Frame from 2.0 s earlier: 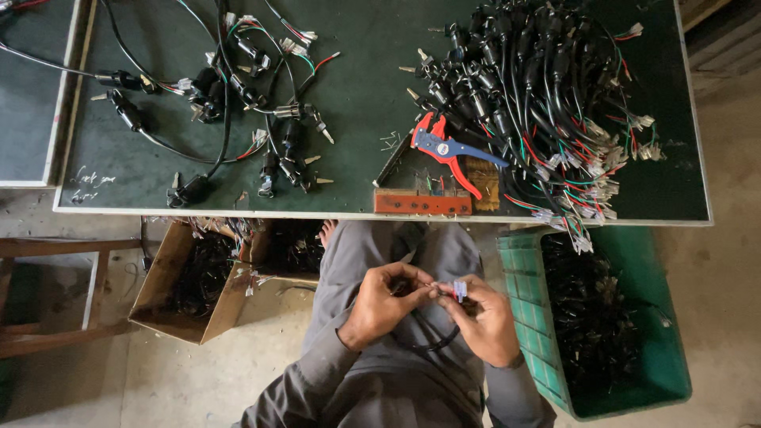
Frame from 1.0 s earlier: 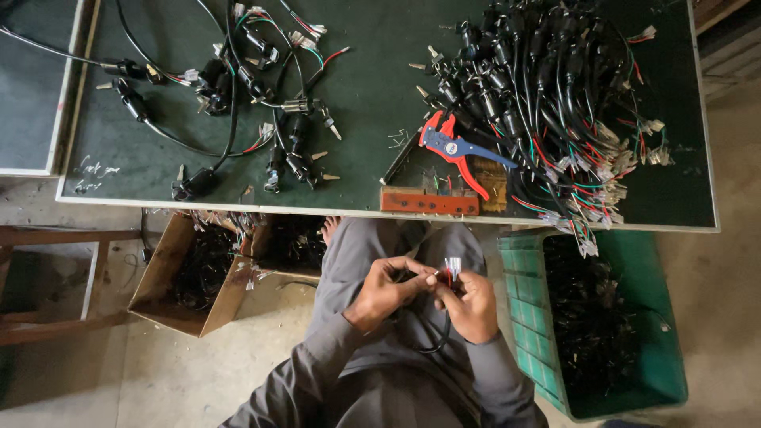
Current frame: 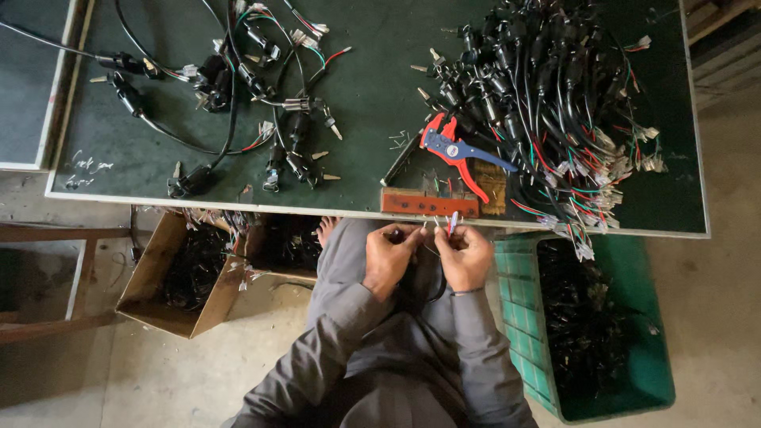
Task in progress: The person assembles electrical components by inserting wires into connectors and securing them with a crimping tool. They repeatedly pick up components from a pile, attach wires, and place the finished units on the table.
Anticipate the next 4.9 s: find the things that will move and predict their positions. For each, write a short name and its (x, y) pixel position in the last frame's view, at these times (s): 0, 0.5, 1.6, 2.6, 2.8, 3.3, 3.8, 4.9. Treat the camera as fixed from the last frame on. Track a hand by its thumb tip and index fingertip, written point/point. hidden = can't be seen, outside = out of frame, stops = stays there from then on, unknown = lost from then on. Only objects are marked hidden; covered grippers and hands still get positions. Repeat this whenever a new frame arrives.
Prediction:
black ignition switch with cable and key: (402, 247) (403, 244) (409, 245) (410, 244) (411, 242) (413, 245) (435, 280) (435, 290)
left hand: (422, 229)/(421, 232) (422, 224)/(420, 228) (436, 226)/(434, 239) (436, 223)/(434, 237) (436, 224)/(435, 236) (435, 223)/(437, 231) (460, 322)/(452, 278) (438, 306)/(439, 289)
right hand: (437, 229)/(443, 233) (439, 228)/(444, 231) (453, 228)/(458, 231) (457, 223)/(459, 234) (457, 223)/(455, 233) (444, 234)/(439, 233) (439, 225)/(436, 225) (457, 300)/(457, 291)

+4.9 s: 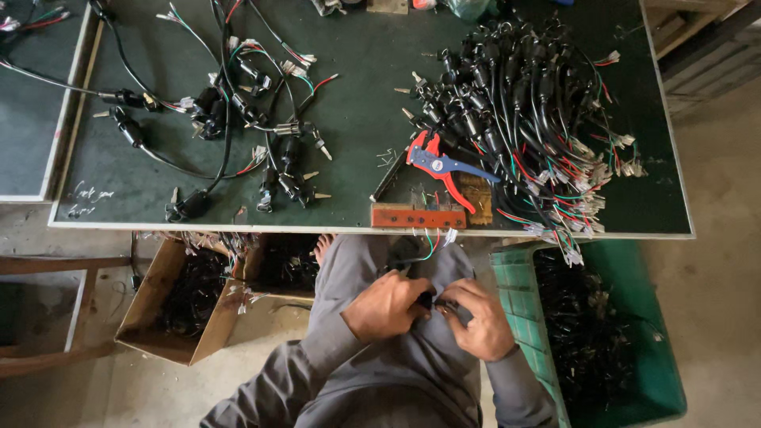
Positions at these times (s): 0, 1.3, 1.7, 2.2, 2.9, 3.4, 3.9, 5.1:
black ignition switch with cable and key: (421, 300) (413, 309) (415, 306) (421, 312) (420, 310) (419, 311) (418, 314) (425, 327)
left hand: (424, 315)/(424, 298) (420, 331)/(426, 303) (419, 321)/(425, 293) (420, 325)/(432, 297) (425, 328)/(433, 300) (423, 331)/(433, 303) (424, 331)/(432, 306) (425, 347)/(437, 324)
right hand: (442, 308)/(442, 299) (431, 237)/(428, 239) (441, 298)/(440, 289) (434, 309)/(437, 320) (434, 239)/(431, 243) (439, 239)/(438, 241) (438, 241)/(438, 241) (444, 343)/(446, 327)

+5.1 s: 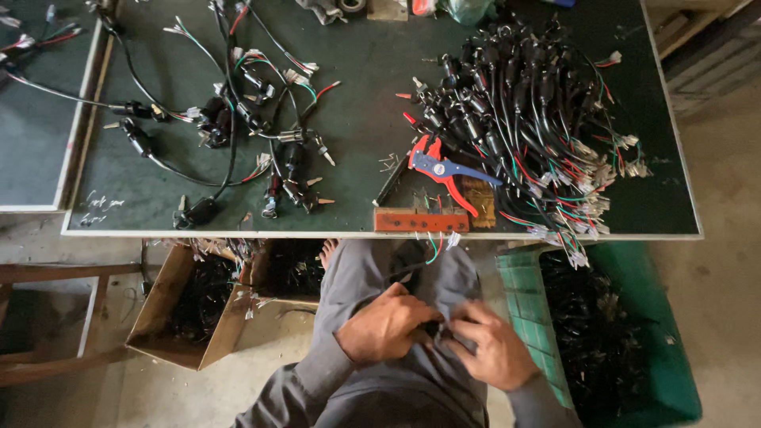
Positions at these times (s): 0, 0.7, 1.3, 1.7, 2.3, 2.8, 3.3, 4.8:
black ignition switch with cable and key: (428, 326) (413, 301) (430, 311) (426, 322) (453, 312) (462, 293) (462, 283) (442, 296)
left hand: (428, 346)/(440, 323) (424, 319)/(439, 291) (420, 329)/(438, 298) (428, 337)/(443, 313) (439, 329)/(451, 303) (451, 288)/(454, 284) (455, 270)/(452, 271) (455, 313)/(440, 299)
right hand: (447, 342)/(448, 326) (464, 308)/(468, 299) (443, 308)/(450, 302) (447, 332)/(450, 326) (485, 305)/(492, 286) (482, 276)/(465, 291) (480, 265)/(460, 280) (463, 286)/(442, 298)

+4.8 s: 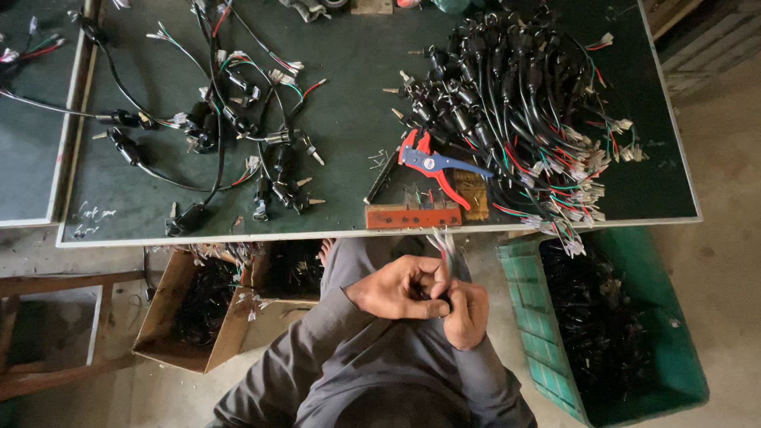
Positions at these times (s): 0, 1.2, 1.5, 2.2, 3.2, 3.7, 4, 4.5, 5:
black ignition switch with cable and key: (435, 295) (424, 311) (419, 305) (433, 310) (422, 305) (397, 296) (360, 336) (369, 279) (409, 281)
black marker pen: (383, 177) (383, 177) (383, 177) (383, 177) (383, 177) (383, 177) (383, 177) (443, 243) (511, 317)
left hand: (447, 312)/(431, 298) (437, 327)/(432, 311) (430, 321)/(426, 306) (439, 315)/(423, 308) (422, 314)/(419, 306) (409, 323)/(393, 289) (362, 349)/(380, 321) (374, 295)/(381, 268) (417, 299)/(421, 271)
right hand: (456, 284)/(437, 297) (453, 294)/(458, 323) (454, 290)/(450, 307) (456, 284)/(451, 309) (450, 287)/(442, 303) (422, 289)/(403, 287) (420, 195)/(411, 174) (418, 164)/(422, 154) (487, 319)/(492, 302)

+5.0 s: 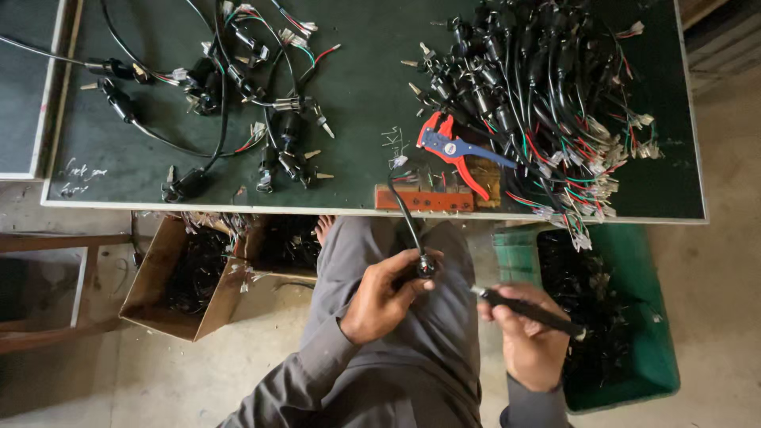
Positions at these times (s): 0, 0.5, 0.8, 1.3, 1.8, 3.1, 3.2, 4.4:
black ignition switch with cable and key: (423, 266) (430, 275) (433, 276) (436, 281) (439, 279) (447, 283) (447, 283) (440, 275)
black marker pen: (529, 311) (508, 320) (505, 321) (507, 327) (488, 331) (528, 337) (529, 338) (567, 328)
left hand: (431, 285)/(437, 257) (438, 295)/(441, 260) (441, 300)/(443, 263) (441, 301)/(447, 265) (443, 299)/(437, 262) (449, 302)/(452, 266) (450, 301)/(452, 267) (440, 296)/(453, 263)
right hand: (502, 310)/(507, 293) (472, 306)/(482, 295) (470, 308)/(483, 294) (471, 311)/(484, 298) (462, 303)/(474, 296) (487, 313)/(501, 302) (487, 314)/(501, 301) (530, 326)/(533, 308)

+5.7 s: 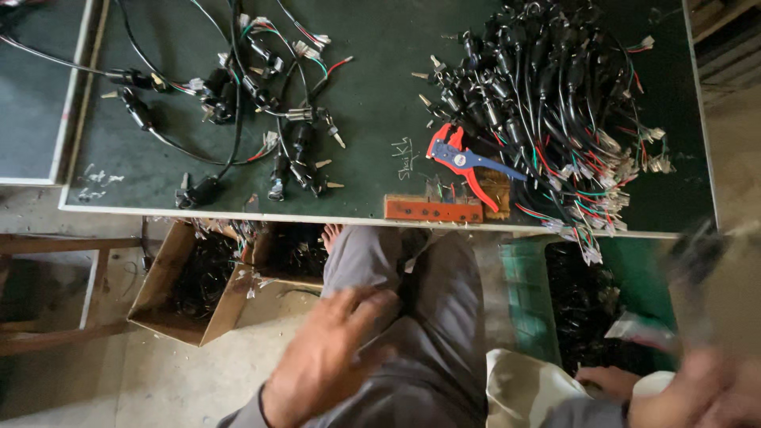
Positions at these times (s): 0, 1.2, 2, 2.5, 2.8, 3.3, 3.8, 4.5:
black ignition switch with cable and key: (202, 191) (207, 189) (423, 314) (413, 277) (402, 276) (407, 281) (408, 281) (402, 275)
left hand: (389, 354)/(392, 294) (253, 169)/(260, 170) (421, 333)/(425, 304) (439, 281)/(436, 256) (431, 272)/(433, 264) (440, 280)/(443, 262) (437, 281)/(440, 270) (435, 271)/(433, 268)
right hand: (536, 354)/(541, 345) (439, 307)/(437, 303) (555, 271)/(516, 251) (457, 282)/(438, 276) (458, 290)/(448, 271) (458, 289)/(460, 279) (448, 293)/(448, 286) (445, 276)/(441, 278)

